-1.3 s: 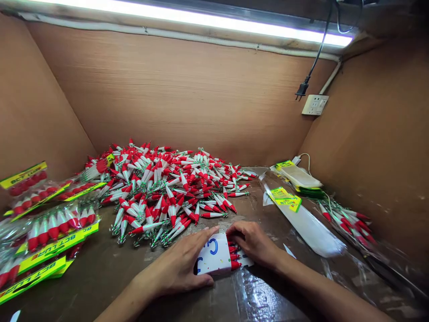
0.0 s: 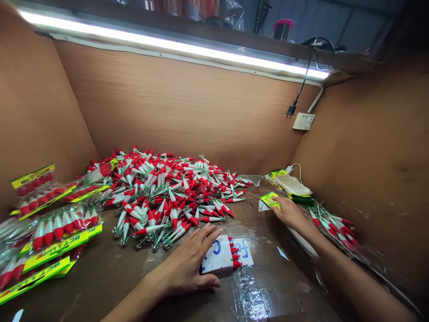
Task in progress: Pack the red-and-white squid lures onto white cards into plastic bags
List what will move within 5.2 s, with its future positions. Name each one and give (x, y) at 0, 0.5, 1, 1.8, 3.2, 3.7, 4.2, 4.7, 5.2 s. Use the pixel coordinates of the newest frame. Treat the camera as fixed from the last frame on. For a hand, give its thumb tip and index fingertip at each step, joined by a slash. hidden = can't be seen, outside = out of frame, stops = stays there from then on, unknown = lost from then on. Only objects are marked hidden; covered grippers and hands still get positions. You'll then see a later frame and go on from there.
folded white card with blue lettering: (223, 254) (221, 257) (221, 257) (216, 258) (249, 256) (239, 258) (239, 261) (237, 262) (233, 264)
clear plastic bag with yellow header: (290, 225) (246, 180) (201, 234) (197, 237) (199, 273) (193, 280) (193, 274) (187, 274) (190, 271)
bunch of red-and-white squid lures: (234, 254) (234, 254) (234, 254) hidden (239, 258) (229, 262) (228, 264) (226, 265) (222, 267)
left hand: (217, 287)/(222, 231) (210, 240)/(203, 207) (203, 226)/(201, 237) (195, 225)/(192, 239) (206, 254)/(202, 263) (215, 257)/(222, 227) (217, 246)/(224, 239) (216, 255)/(218, 251) (222, 238)/(219, 245)
right hand: (273, 206)/(272, 200) (253, 183)/(250, 183) (232, 214)/(230, 207) (211, 292)/(204, 237) (270, 270)/(247, 231) (261, 273)/(238, 230) (261, 274)/(236, 232) (258, 277)/(234, 234) (254, 280)/(233, 238)

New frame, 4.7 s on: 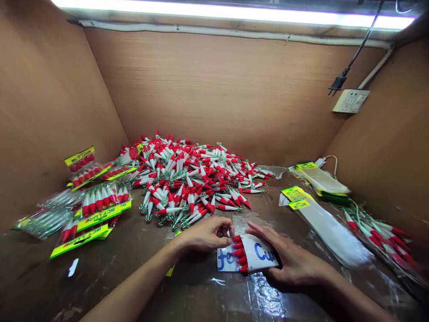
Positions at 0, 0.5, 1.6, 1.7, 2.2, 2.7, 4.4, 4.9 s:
folded white card with blue lettering: (251, 253) (248, 254) (253, 254) (252, 252) (254, 255) (247, 253) (220, 204) hidden
clear plastic bag with yellow header: (201, 258) (203, 258) (194, 246) (197, 248) (203, 261) (211, 261) (232, 248) hidden
left hand: (230, 243)/(232, 238) (237, 227)/(233, 233) (240, 292)/(243, 245) (236, 281)/(241, 249) (236, 266)/(246, 269) (252, 283)/(261, 280) (203, 188)/(233, 179) unknown
right hand: (275, 272)/(250, 225) (269, 274)/(249, 228) (267, 274)/(249, 228) (266, 274)/(249, 227) (271, 278)/(253, 229) (269, 281)/(246, 245) (272, 226)/(260, 214) (279, 188)/(269, 178)

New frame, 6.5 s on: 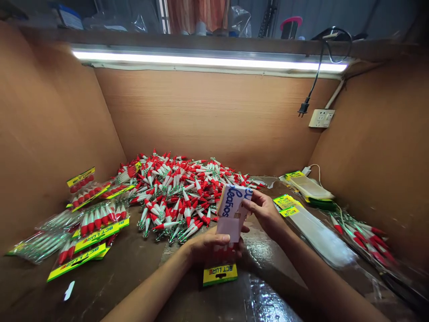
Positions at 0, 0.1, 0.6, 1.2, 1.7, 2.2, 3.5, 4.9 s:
folded white card with blue lettering: (232, 213) (234, 209) (253, 187) (268, 229) (268, 215) stops
bunch of red-and-white squid lures: (223, 255) (222, 255) (226, 247) (224, 246) (226, 254) (226, 252) (229, 246) (225, 247)
left hand: (228, 239)/(244, 230) (228, 241)/(245, 233) (229, 246)/(246, 234) (227, 244)/(242, 239) (229, 252)/(246, 257) (229, 240)/(236, 239) (220, 250)/(226, 248) (227, 243)/(225, 220)
right hand: (244, 200)/(240, 196) (245, 198)/(241, 194) (269, 180)/(262, 179) (258, 208)/(254, 202) (247, 219)/(241, 215) (248, 231)/(243, 228) (248, 243)/(244, 241) (236, 241)/(237, 244)

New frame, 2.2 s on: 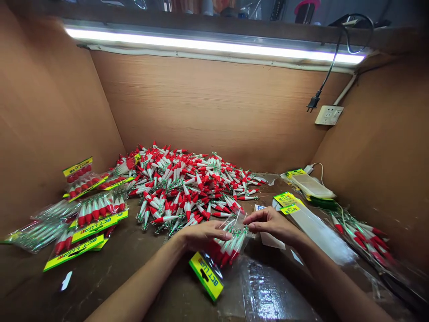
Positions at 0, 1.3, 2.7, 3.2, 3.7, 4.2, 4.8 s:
clear plastic bag with yellow header: (221, 250) (226, 243) (225, 242) (222, 252) (225, 258) (224, 258) (230, 262)
bunch of red-and-white squid lures: (227, 248) (229, 241) (225, 243) (226, 248) (227, 255) (225, 254) (230, 259)
left hand: (231, 236)/(237, 235) (220, 246)/(226, 243) (228, 238)/(225, 215) (235, 233)/(231, 232) (238, 246)/(237, 242) (233, 227)/(234, 228) (231, 220)/(238, 229)
right hand: (250, 227)/(244, 224) (248, 239)/(244, 236) (236, 237)/(237, 240) (242, 228)/(238, 231) (241, 227)/(240, 231) (242, 218)/(242, 205) (237, 226)/(240, 234)

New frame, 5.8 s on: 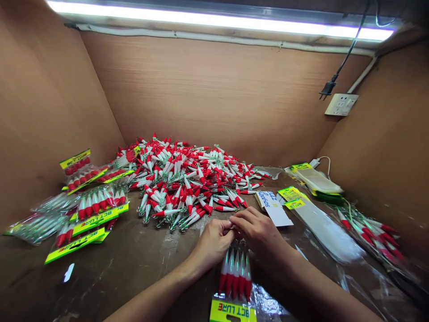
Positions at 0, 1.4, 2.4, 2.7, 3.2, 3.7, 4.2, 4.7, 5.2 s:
clear plastic bag with yellow header: (235, 276) (239, 260) (234, 268) (234, 268) (235, 274) (234, 282) (234, 285) (231, 293) (219, 261)
bunch of red-and-white squid lures: (235, 273) (239, 256) (234, 265) (233, 265) (234, 271) (233, 277) (234, 280) (233, 289) (219, 255)
left hand: (236, 232)/(241, 241) (240, 218)/(242, 214) (229, 232)/(233, 232) (232, 236)/(233, 236) (233, 255)/(235, 238) (234, 266)/(240, 250) (230, 304)/(235, 250) (235, 277)/(232, 243) (215, 232)/(207, 219)
right hand: (236, 227)/(229, 225) (290, 248)/(284, 238) (244, 235)/(240, 236) (243, 236)/(241, 237) (244, 240)/(238, 243) (253, 250)/(242, 255) (243, 262)/(239, 242) (248, 278)/(245, 258) (249, 239)/(243, 211)

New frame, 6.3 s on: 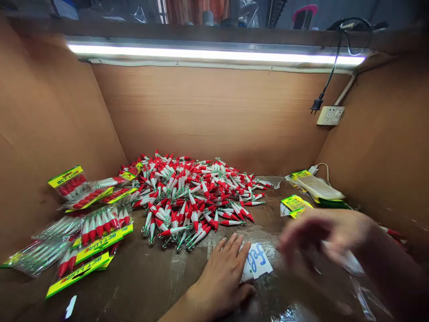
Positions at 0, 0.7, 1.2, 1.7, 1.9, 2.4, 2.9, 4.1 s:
folded white card with blue lettering: (252, 263) (246, 255) (241, 252) (249, 252) (249, 252) (249, 253) (247, 245) (250, 249)
red-and-white squid lure: hidden (260, 220) (255, 257) stops
red-and-white squid lure: hidden hidden hidden hidden (253, 199) (267, 209) (257, 237) (259, 251)
left hand: (256, 298)/(252, 246) (240, 276)/(236, 232) (240, 271)/(243, 227) (242, 273)/(244, 228) (242, 274)/(244, 228) (242, 275)/(244, 228) (241, 261)/(243, 221) (244, 270)/(244, 224)
right hand: (307, 248)/(279, 241) (258, 216)/(255, 211) (254, 260)/(254, 262) (253, 205)/(250, 206) (253, 206)/(249, 205) (277, 211)/(274, 209) (267, 237)/(261, 238) (260, 229)/(255, 230)

